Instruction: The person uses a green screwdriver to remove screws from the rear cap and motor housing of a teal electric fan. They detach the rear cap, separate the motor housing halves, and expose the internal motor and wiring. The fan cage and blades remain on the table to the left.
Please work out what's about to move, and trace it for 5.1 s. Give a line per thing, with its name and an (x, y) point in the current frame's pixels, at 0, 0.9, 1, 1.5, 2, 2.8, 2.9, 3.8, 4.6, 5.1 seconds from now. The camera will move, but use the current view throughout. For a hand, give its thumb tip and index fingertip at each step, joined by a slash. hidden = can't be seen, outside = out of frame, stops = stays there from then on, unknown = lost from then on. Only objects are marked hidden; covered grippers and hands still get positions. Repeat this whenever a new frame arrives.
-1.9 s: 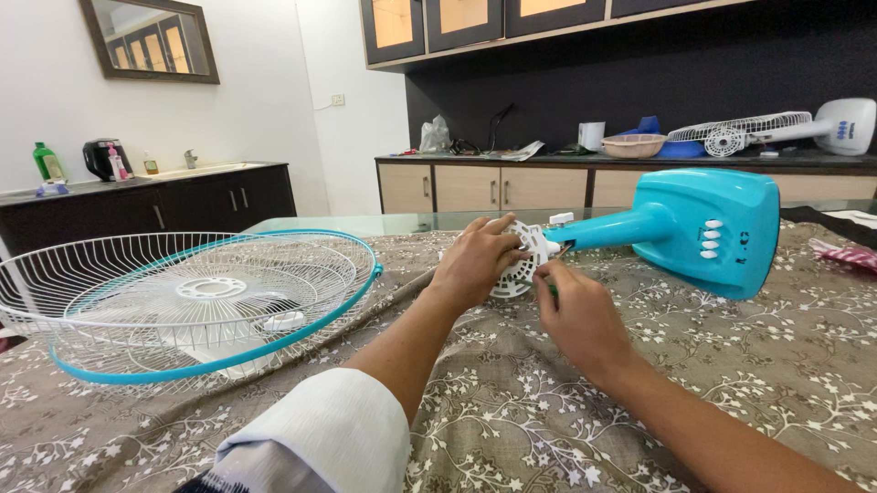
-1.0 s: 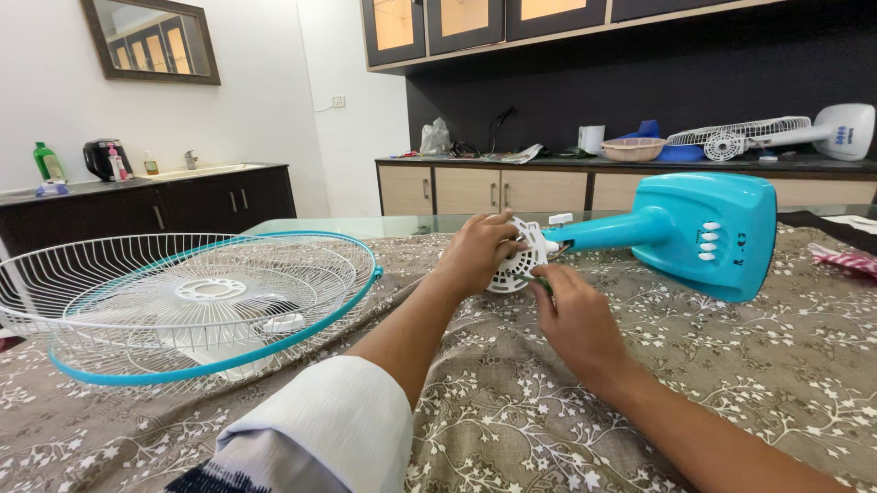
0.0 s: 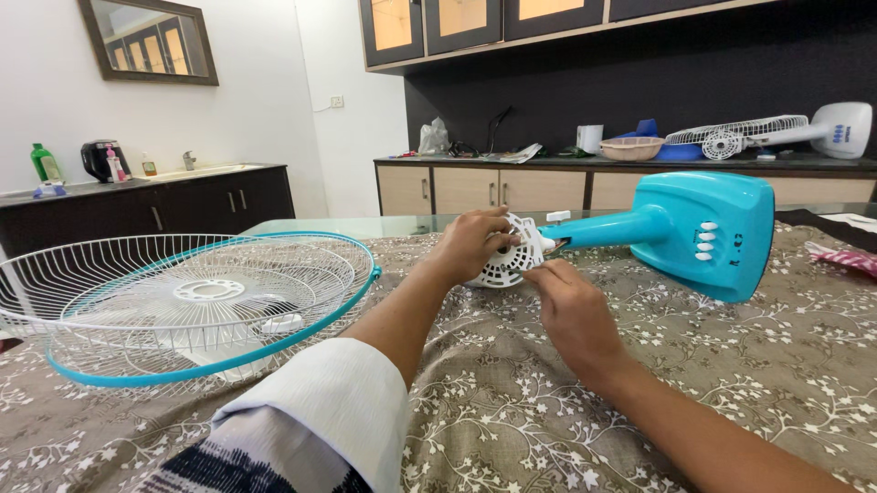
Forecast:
green screwdriver: (526, 277) (527, 279) (536, 283) (537, 279) (535, 278) (535, 281) (534, 280) (533, 258) (520, 254) (515, 260)
right hand: (542, 286)/(527, 273) (534, 290)/(525, 276) (532, 290)/(528, 270) (531, 282)/(532, 274) (526, 278)/(527, 268) (524, 288)/(526, 274) (524, 288)/(526, 274) (517, 268)/(527, 257) (500, 269)/(512, 266) (502, 268)/(509, 267)

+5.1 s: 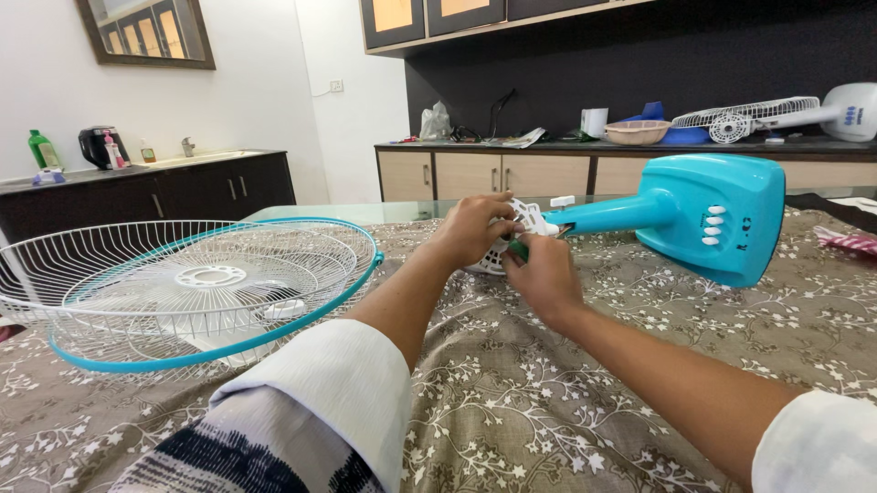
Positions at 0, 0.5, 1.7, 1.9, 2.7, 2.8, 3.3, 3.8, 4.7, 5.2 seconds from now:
green screwdriver: (517, 248) (519, 257) (561, 286) (570, 304) (668, 259) (680, 259) (739, 263) (750, 274) (780, 282) (657, 265)
left hand: (510, 225)/(514, 218) (510, 231)/(515, 227) (520, 248)/(516, 240) (525, 269)/(520, 259) (516, 295)/(517, 271) (502, 282)/(500, 260) (444, 270)/(448, 265) (447, 274)/(451, 267) (452, 278)/(456, 272) (480, 283)/(462, 277)
right hand: (504, 256)/(511, 255) (505, 269)/(514, 262) (549, 289)/(561, 282) (553, 302)/(567, 308) (644, 276)/(643, 263) (655, 276)/(661, 269) (708, 290)/(722, 292) (715, 295)/(742, 308) (752, 317)/(790, 309) (630, 264)/(639, 275)

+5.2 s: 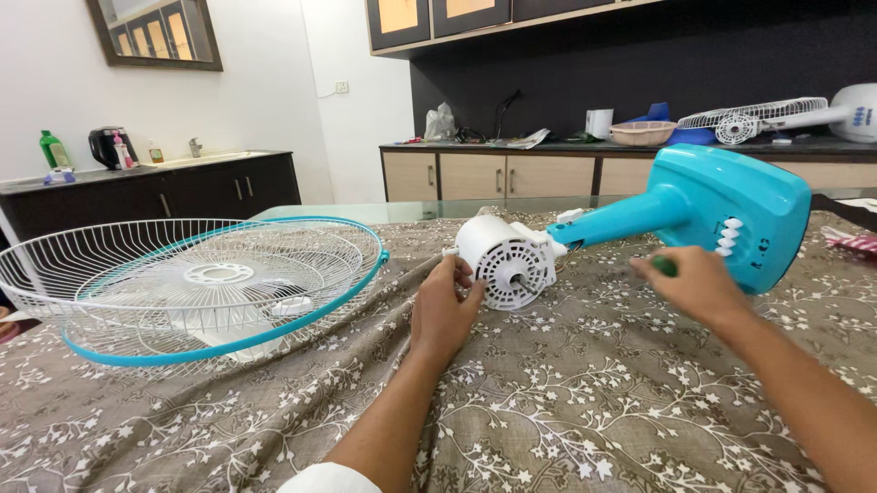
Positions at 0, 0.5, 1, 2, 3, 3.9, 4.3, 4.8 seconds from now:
green screwdriver: (662, 266) (590, 259) (585, 204) (535, 204) (528, 212) (528, 215) stops
left hand: (484, 283)/(466, 276) (476, 275)/(466, 269) (487, 281)/(469, 261) (507, 293)/(487, 239) (498, 289)/(487, 235) (512, 302)/(496, 238) (517, 308)/(491, 240) (518, 312)/(494, 238)
right hand: (634, 265)/(644, 275) (583, 265)/(575, 262) (582, 187)/(589, 172) (532, 198)/(533, 183) (519, 222)/(525, 194) (519, 224)/(526, 207) (518, 229)/(523, 215) (519, 228)/(524, 215)

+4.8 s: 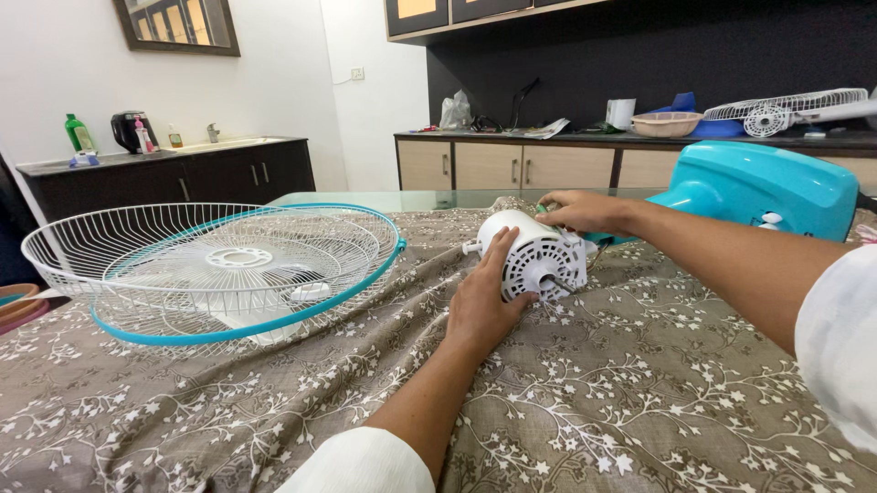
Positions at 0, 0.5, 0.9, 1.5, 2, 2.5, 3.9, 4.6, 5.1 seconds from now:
green screwdriver: (543, 210) (547, 205) (545, 211) (564, 208) (570, 206) (562, 210) (501, 200) (517, 209) (509, 216)
left hand: (536, 304)/(512, 229) (536, 303)/(512, 228) (538, 303)/(513, 228) (538, 302)/(514, 227) (538, 303)/(511, 229) (537, 289)/(513, 224) (527, 286)/(508, 235) stops
right hand: (537, 220)/(541, 206) (537, 216)/(541, 195) (540, 220)/(543, 206) (551, 210)/(559, 192) (560, 208)/(568, 184) (552, 202)/(557, 194) (483, 199)/(487, 174) (503, 200)/(511, 187) (499, 216)/(499, 197)

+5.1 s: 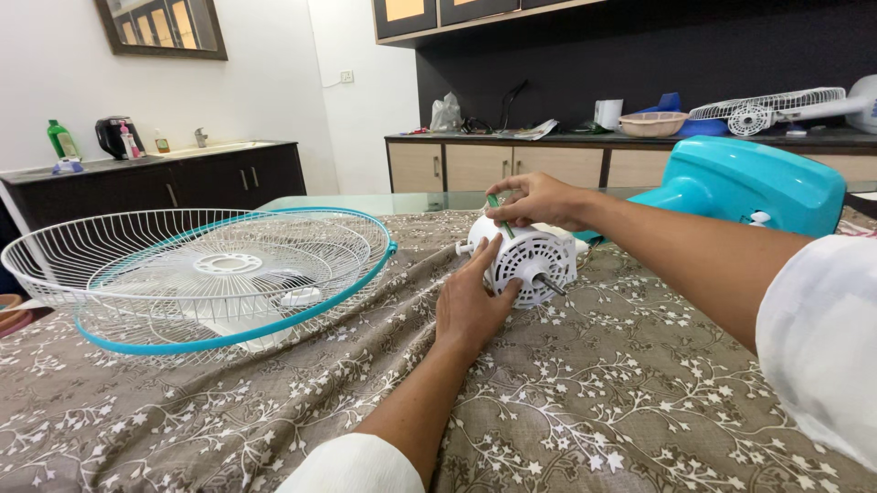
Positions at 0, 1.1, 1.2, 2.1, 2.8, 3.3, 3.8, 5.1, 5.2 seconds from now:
teal fan body with white motor housing: (650, 203) (654, 202) (655, 201) (649, 208) (654, 197) (648, 209) (664, 179) (661, 212) (662, 211)
green screwdriver: (500, 216) (530, 187) (548, 169) (610, 272) (620, 250) (618, 261) (624, 236) (623, 259) (623, 260)
left hand: (516, 288)/(497, 239) (524, 282)/(498, 228) (524, 281)/(494, 235) (517, 279)/(493, 237) (511, 267)/(494, 230) (522, 270)/(511, 233) (506, 198)/(496, 182) (500, 203)/(478, 215) (533, 240)/(474, 216)
right hand: (490, 216)/(490, 198) (530, 180)/(539, 154) (552, 162)/(566, 138) (600, 235)/(595, 239) (602, 231)/(600, 229) (620, 213)/(617, 230) (619, 182)/(618, 193) (611, 199)/(605, 222) (614, 199)/(604, 231)

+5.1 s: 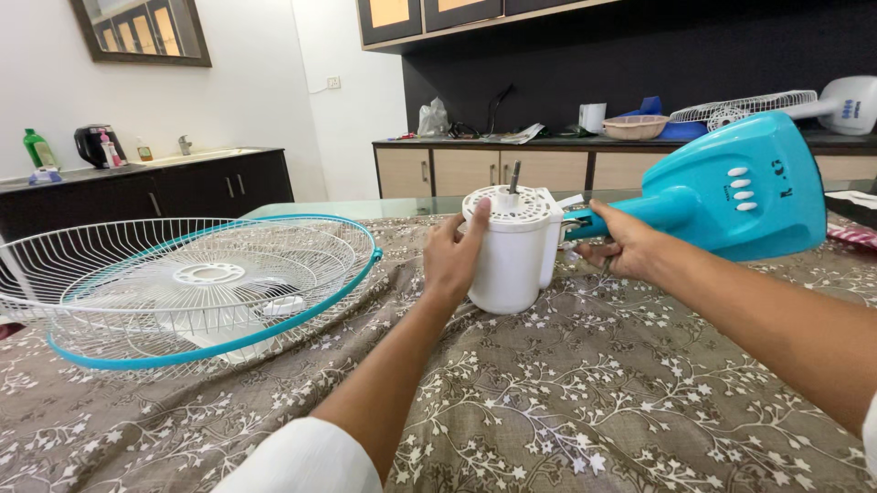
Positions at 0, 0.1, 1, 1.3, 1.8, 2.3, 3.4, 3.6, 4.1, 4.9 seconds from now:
teal fan body with white motor housing: (641, 214) (642, 212) (633, 216) (625, 224) stops
green screwdriver: (607, 260) (607, 262) hidden hidden (602, 257) (554, 247) (534, 254) (532, 251) (536, 241) (543, 228)
left hand: (484, 208)/(463, 220) (517, 244)/(459, 220) (519, 268)/(459, 233) (518, 281)/(455, 234) (527, 292)/(452, 238) (524, 295)/(451, 237) (522, 301)/(446, 236) stops
right hand: (594, 201)/(589, 224) (597, 201)/(588, 233) (597, 198)/(599, 222) (610, 211)/(606, 238) (603, 226)/(585, 249) (561, 268)/(565, 254) (536, 282)/(541, 279) (529, 276)/(536, 273) (533, 258)/(542, 261) (550, 245)/(560, 249)

